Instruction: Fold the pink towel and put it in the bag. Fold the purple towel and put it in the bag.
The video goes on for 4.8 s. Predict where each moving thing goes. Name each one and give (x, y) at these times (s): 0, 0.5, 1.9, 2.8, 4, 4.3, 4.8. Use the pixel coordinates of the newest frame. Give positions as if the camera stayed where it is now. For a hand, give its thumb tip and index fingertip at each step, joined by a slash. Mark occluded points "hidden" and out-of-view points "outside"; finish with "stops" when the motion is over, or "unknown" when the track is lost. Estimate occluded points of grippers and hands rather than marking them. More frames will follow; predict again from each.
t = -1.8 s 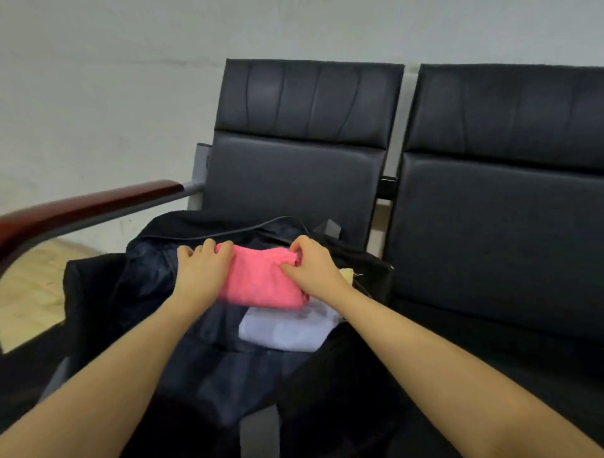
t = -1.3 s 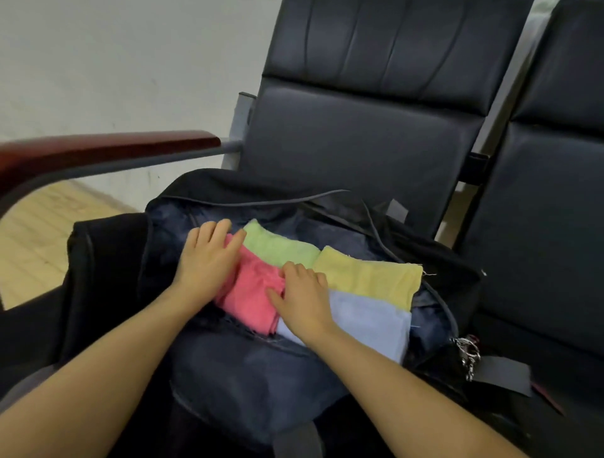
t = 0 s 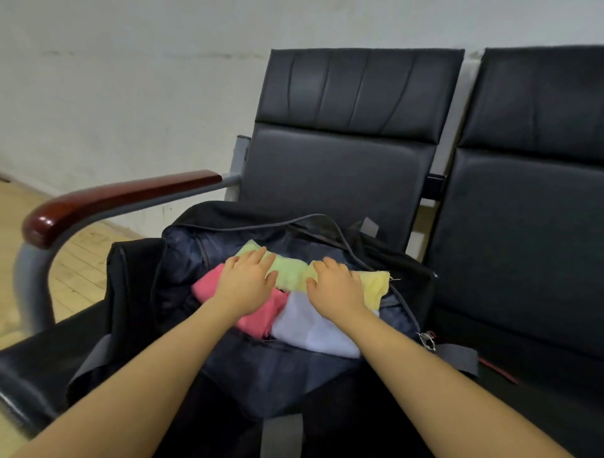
left hand: (275, 268)/(274, 249) (542, 327)/(534, 293) outside outside/(585, 393) outside/(520, 454) (569, 408)/(562, 407) outside
right hand: (310, 275)/(314, 262) outside/(600, 333) unknown

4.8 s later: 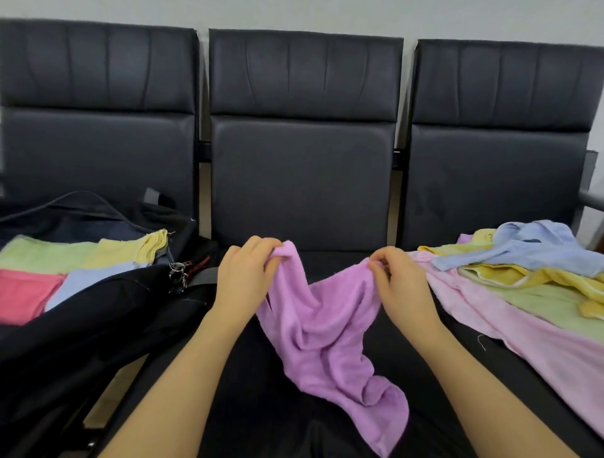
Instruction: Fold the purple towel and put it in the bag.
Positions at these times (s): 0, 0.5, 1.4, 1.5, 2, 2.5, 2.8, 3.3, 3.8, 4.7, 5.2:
purple towel: (327, 340) (315, 361) (326, 356) (329, 351) (326, 352) (323, 352) (322, 351) (321, 351) (317, 308) (330, 270) (332, 230)
left hand: (276, 253)/(278, 245) (275, 281)/(275, 281) (282, 274)/(303, 270) (299, 276)/(314, 271) (323, 267)/(321, 276) (310, 268)/(310, 275) (308, 269)/(305, 277) (288, 263)/(292, 249) (225, 228)/(241, 201) (205, 126)/(204, 110) (183, 108)/(192, 72)
right hand: (371, 263)/(371, 262) (319, 341)/(315, 346) (351, 271)/(344, 275) (359, 255)/(352, 259) (338, 263)/(335, 260) (325, 282)/(333, 280) (333, 289)/(334, 282) (345, 269)/(330, 257) (385, 237)/(384, 209) (466, 127)/(464, 97) (499, 141)/(509, 74)

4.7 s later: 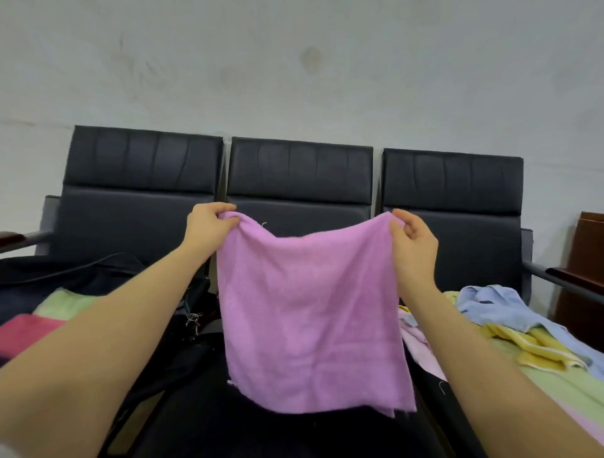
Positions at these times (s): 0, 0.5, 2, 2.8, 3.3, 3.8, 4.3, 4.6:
purple towel: (313, 316) (315, 288) (318, 294) (317, 312) (318, 311) (320, 278) (314, 304) (319, 361)
left hand: (234, 218)/(234, 207) (222, 208)/(229, 186) (225, 183)/(222, 190) (221, 210)/(224, 225) (220, 205)/(225, 214) (247, 212)/(253, 218) (236, 281)/(241, 285) (238, 318)/(237, 327)
right hand: (392, 227)/(391, 210) (412, 236)/(415, 199) (435, 214)/(430, 207) (427, 240)/(417, 239) (422, 224)/(417, 222) (403, 223)/(399, 221) (402, 284)/(400, 283) (401, 319)/(397, 326)

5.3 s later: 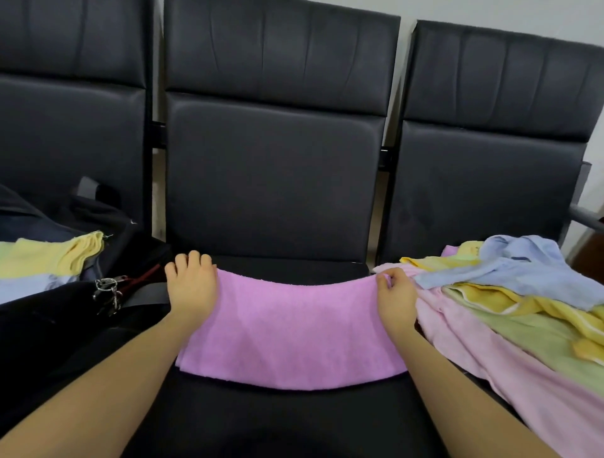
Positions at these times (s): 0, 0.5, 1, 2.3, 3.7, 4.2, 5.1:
purple towel: (296, 332) (294, 341) (294, 385) (259, 382) (273, 358) (273, 367) (268, 363)
left hand: (202, 280)/(198, 280) (262, 340)/(245, 307) (248, 394)/(241, 347) (213, 335)/(224, 315) (249, 365)/(248, 331) (244, 406)/(241, 384) (239, 400)/(222, 388)
right hand: (384, 274)/(381, 283) (324, 334)/(325, 302) (327, 380)/(325, 342) (244, 376)/(246, 353) (290, 356)/(286, 330) (293, 417)/(297, 404) (306, 391)/(305, 400)

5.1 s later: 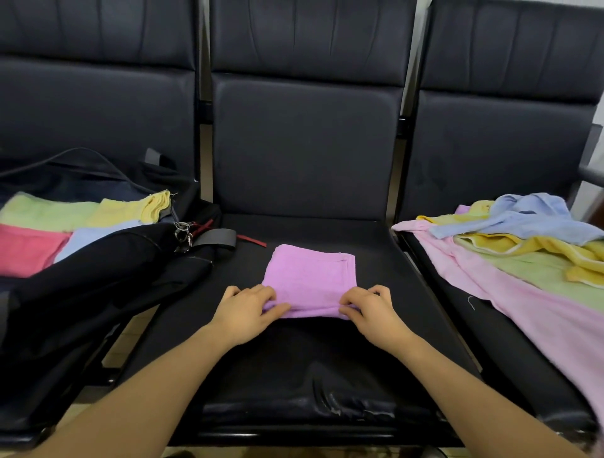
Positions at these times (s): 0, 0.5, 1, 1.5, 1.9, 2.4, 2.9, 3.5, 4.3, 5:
purple towel: (311, 282) (316, 286) (321, 289) (309, 293) (305, 292) (244, 243) (100, 207) (102, 281) (123, 275) (81, 267)
left hand: (291, 304)/(275, 303) (279, 290)/(278, 279) (281, 265)/(273, 251) (279, 269)/(273, 255) (272, 273)/(273, 260) (194, 244)/(196, 218) (19, 191)/(24, 187) (55, 265)/(67, 259) (91, 266)/(98, 246) (173, 217)/(178, 196)
right hand: (341, 303)/(340, 309) (341, 324)/(344, 308) (353, 275)/(357, 268) (334, 277)/(346, 262) (329, 279)/(329, 263) (269, 226)/(267, 208) (101, 174)/(103, 160) (109, 248)/(114, 242) (116, 252)/(123, 236) (229, 223)/(233, 212)

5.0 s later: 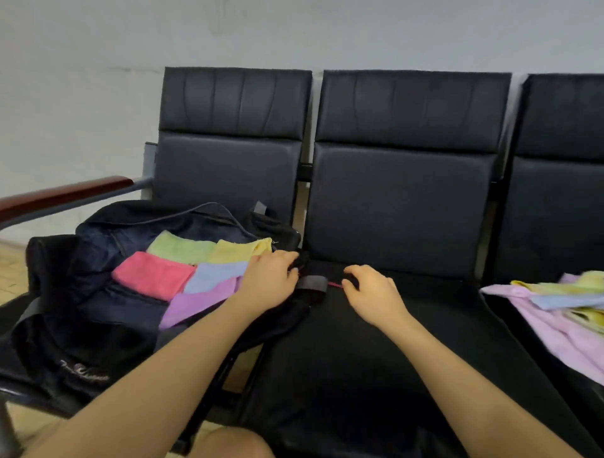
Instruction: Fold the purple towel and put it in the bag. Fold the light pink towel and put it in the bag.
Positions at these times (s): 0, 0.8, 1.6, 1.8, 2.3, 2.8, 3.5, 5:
light pink towel: (562, 335) (562, 335) outside outside outside outside (441, 333) (445, 339)
left hand: (296, 265)/(298, 248) outside outside outside (602, 380)/(594, 383) (512, 293)/(512, 295) (404, 257)/(412, 255) (422, 270)/(430, 271)
right hand: (342, 276)/(342, 265) outside outside outside outside outside (499, 281)/(492, 272) (461, 287)/(463, 286)

